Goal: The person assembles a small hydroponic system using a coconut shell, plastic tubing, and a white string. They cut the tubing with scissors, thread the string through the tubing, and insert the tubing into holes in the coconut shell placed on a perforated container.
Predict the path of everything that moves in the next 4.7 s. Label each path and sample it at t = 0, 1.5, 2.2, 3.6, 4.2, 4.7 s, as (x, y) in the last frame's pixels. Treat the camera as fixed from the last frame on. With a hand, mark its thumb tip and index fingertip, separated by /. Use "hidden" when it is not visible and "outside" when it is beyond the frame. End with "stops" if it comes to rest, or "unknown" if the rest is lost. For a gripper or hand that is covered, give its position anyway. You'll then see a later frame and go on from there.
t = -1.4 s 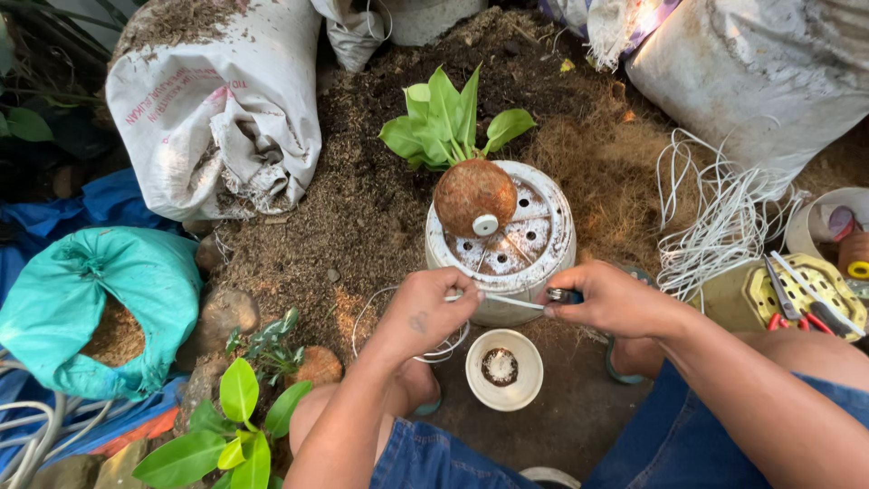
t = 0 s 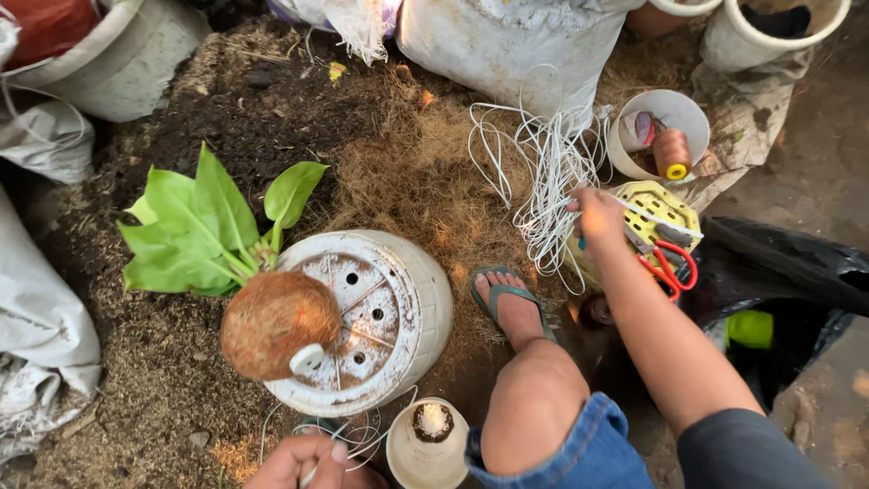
blue lighter: (581, 240) outside (360, 476) hidden (693, 216) (395, 401)
translucent white glue stick: (659, 221) (659, 221) (659, 221) (659, 221) (654, 170) (253, 408)
short looped white cord: (346, 441) outside outside outside outside outside
long tangled white cord: (550, 183) (344, 473) (442, 428) (549, 248) (482, 350) (484, 397)
left hand: (339, 446)/(331, 450) outside outside (345, 456)/(349, 445) (319, 476)/(327, 477) (295, 481)/(310, 471)
right hand: (579, 191)/(570, 193) outside outside/(336, 485) (691, 235)/(683, 222) (655, 225)/(654, 221) (364, 421)/(360, 403)

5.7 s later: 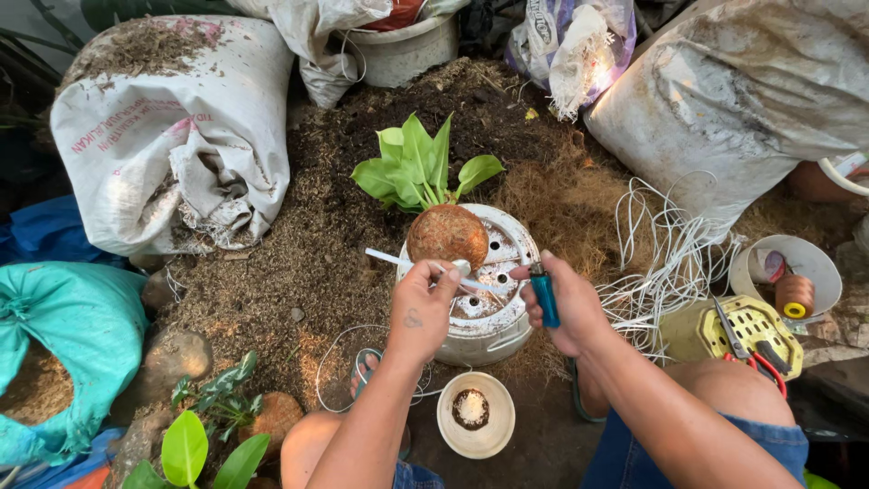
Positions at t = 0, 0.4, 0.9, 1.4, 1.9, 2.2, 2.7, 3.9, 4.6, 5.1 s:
blue lighter: (545, 296) (510, 304) (513, 315) (511, 312) (511, 312) (510, 313) (510, 314) (510, 315) (506, 313) (502, 314)
short looped white cord: (333, 360) (329, 363) (332, 360) (345, 359) (348, 361) (349, 358) (350, 359) (356, 356) stops
long tangled white cord: (661, 278) (652, 286) (661, 290) (670, 284) (674, 284) (675, 283) (675, 284) (676, 291) (674, 288) (675, 280)
right hand: (543, 257)/(516, 273) (506, 291)/(497, 285) (515, 280)/(504, 315) (517, 282)/(503, 311) (517, 282)/(503, 311) (517, 283)/(502, 312) (516, 283)/(501, 313) (513, 284)/(499, 314) (510, 284)/(497, 313) (507, 287)/(493, 318)

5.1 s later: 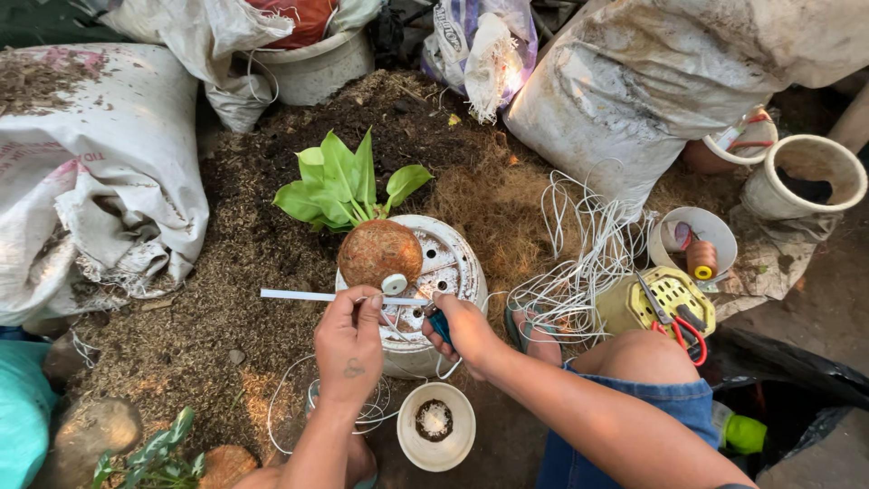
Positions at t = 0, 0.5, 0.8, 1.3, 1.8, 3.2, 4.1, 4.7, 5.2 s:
blue lighter: (439, 323) (440, 323) (494, 267) (455, 325) (488, 294) (441, 335) (440, 337) (485, 293) (460, 314)
translucent white glue stick: (344, 297) (331, 303) (355, 330) (363, 322) (478, 289) (422, 345) (424, 361) (465, 261) (445, 293)
short looped white cord: (282, 394) (273, 402) (264, 401) (266, 406) (257, 414) (258, 413) (259, 414) (274, 404) (270, 403)
long tangled white cord: (587, 269) (583, 270) (582, 258) (583, 269) (569, 263) (569, 268) (571, 270) (584, 265) (575, 273)
left hand: (377, 297)/(380, 295) (376, 298)/(379, 296) (404, 327)/(406, 331) (425, 340)/(424, 337) (403, 326)/(408, 313) (407, 326)/(413, 320) (409, 330)/(416, 322) (394, 330)/(393, 320) (391, 343)/(394, 329)
right hand: (440, 296)/(430, 329) (451, 283)/(434, 318) (469, 275)/(476, 279) (447, 347)/(456, 343) (464, 293)/(460, 284) (428, 326)/(430, 313) (429, 319)/(428, 304) (476, 305)/(484, 299) (466, 327)/(478, 319)

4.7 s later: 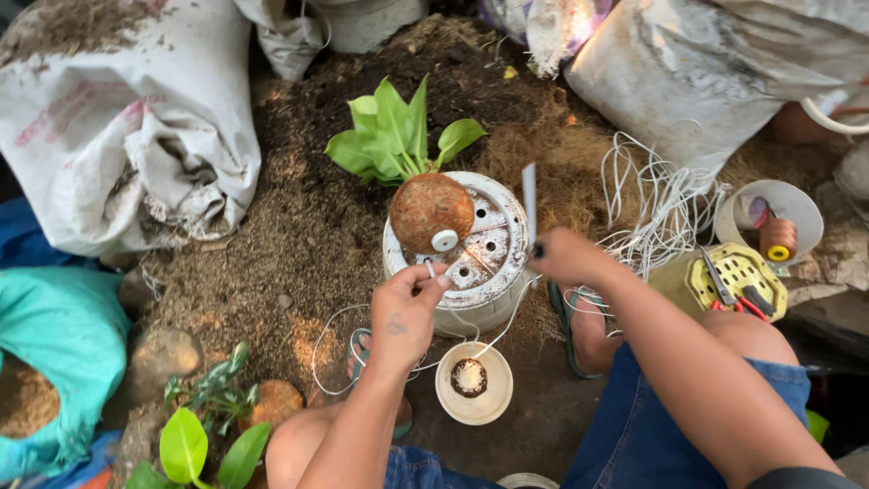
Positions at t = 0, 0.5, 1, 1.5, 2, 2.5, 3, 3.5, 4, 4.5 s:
blue lighter: (538, 250) (507, 271) (520, 225) (510, 235) (495, 249) stops
translucent white glue stick: (530, 211) (507, 243) (485, 274) stops
short looped white cord: (329, 340) (325, 338) (320, 334) (316, 354) (310, 348) (326, 346) stops
long tangled white cord: (654, 224) (643, 232) (638, 223) (625, 245) (620, 237) (623, 244) (613, 246) (614, 247) (617, 246) (622, 247)
left hand: (444, 280)/(443, 270) (441, 292)/(444, 279) (439, 294)/(439, 280) (437, 297)/(439, 284) (404, 304)/(402, 287) (465, 348)/(468, 347) (484, 362)/(487, 361) stops
right hand: (524, 264)/(532, 259) (509, 286)/(521, 279) (523, 234)/(527, 233) (493, 237)/(487, 236) (465, 377)/(457, 378) (551, 331)/(553, 339) (521, 355)/(524, 360) stops

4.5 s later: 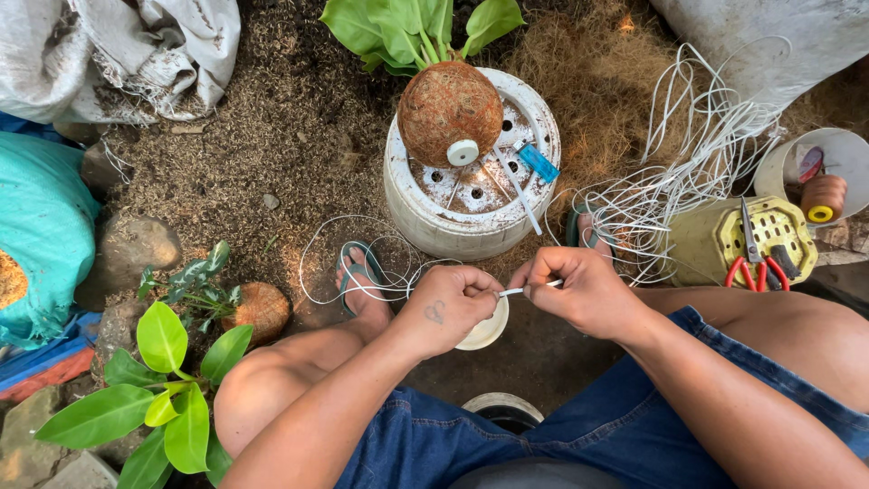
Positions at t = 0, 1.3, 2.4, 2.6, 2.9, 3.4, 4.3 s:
short looped white cord: (320, 253) (323, 251) (323, 250) (323, 251) (323, 250) (323, 252) (402, 282)
left hand: (494, 299)/(499, 295) (496, 297)/(499, 297) (501, 302)/(499, 298) (502, 303)/(500, 301) (500, 303)/(500, 301) (491, 298)/(491, 252) (399, 213)/(390, 202)
right hand: (531, 293)/(543, 296) (527, 295)/(531, 295) (520, 302)/(516, 300) (519, 304)/(515, 302) (519, 303)/(518, 302) stops

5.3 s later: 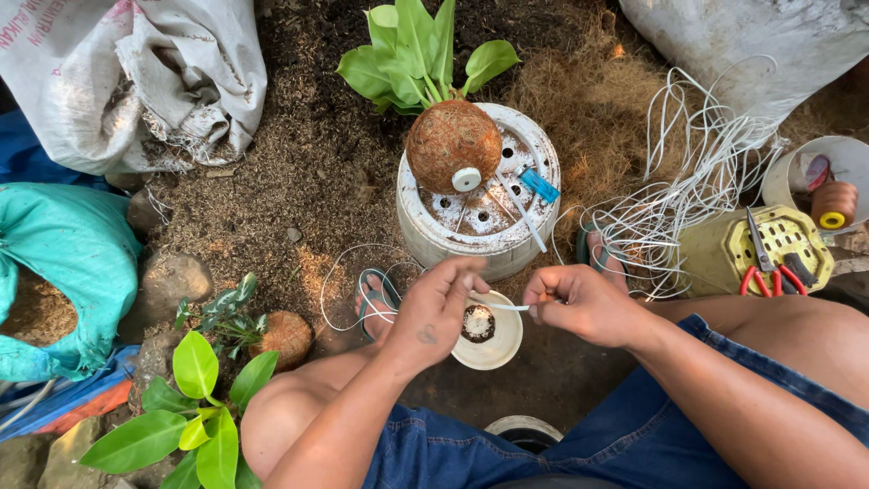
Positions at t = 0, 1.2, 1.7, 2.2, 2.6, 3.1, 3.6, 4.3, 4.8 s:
left hand: (472, 277)/(483, 266) (474, 273)/(466, 292) (474, 279)/(482, 281) (469, 273)/(474, 273) (470, 259)/(462, 286) (494, 311)/(495, 307) (501, 320)/(503, 316) stops
right hand: (534, 315)/(533, 314) (533, 308)/(533, 312) (540, 301)/(538, 306) (542, 296)/(544, 302) (538, 299)/(540, 303) (537, 307)/(538, 301) (527, 316)/(521, 310) (523, 321)/(523, 315) (523, 321)/(523, 316)

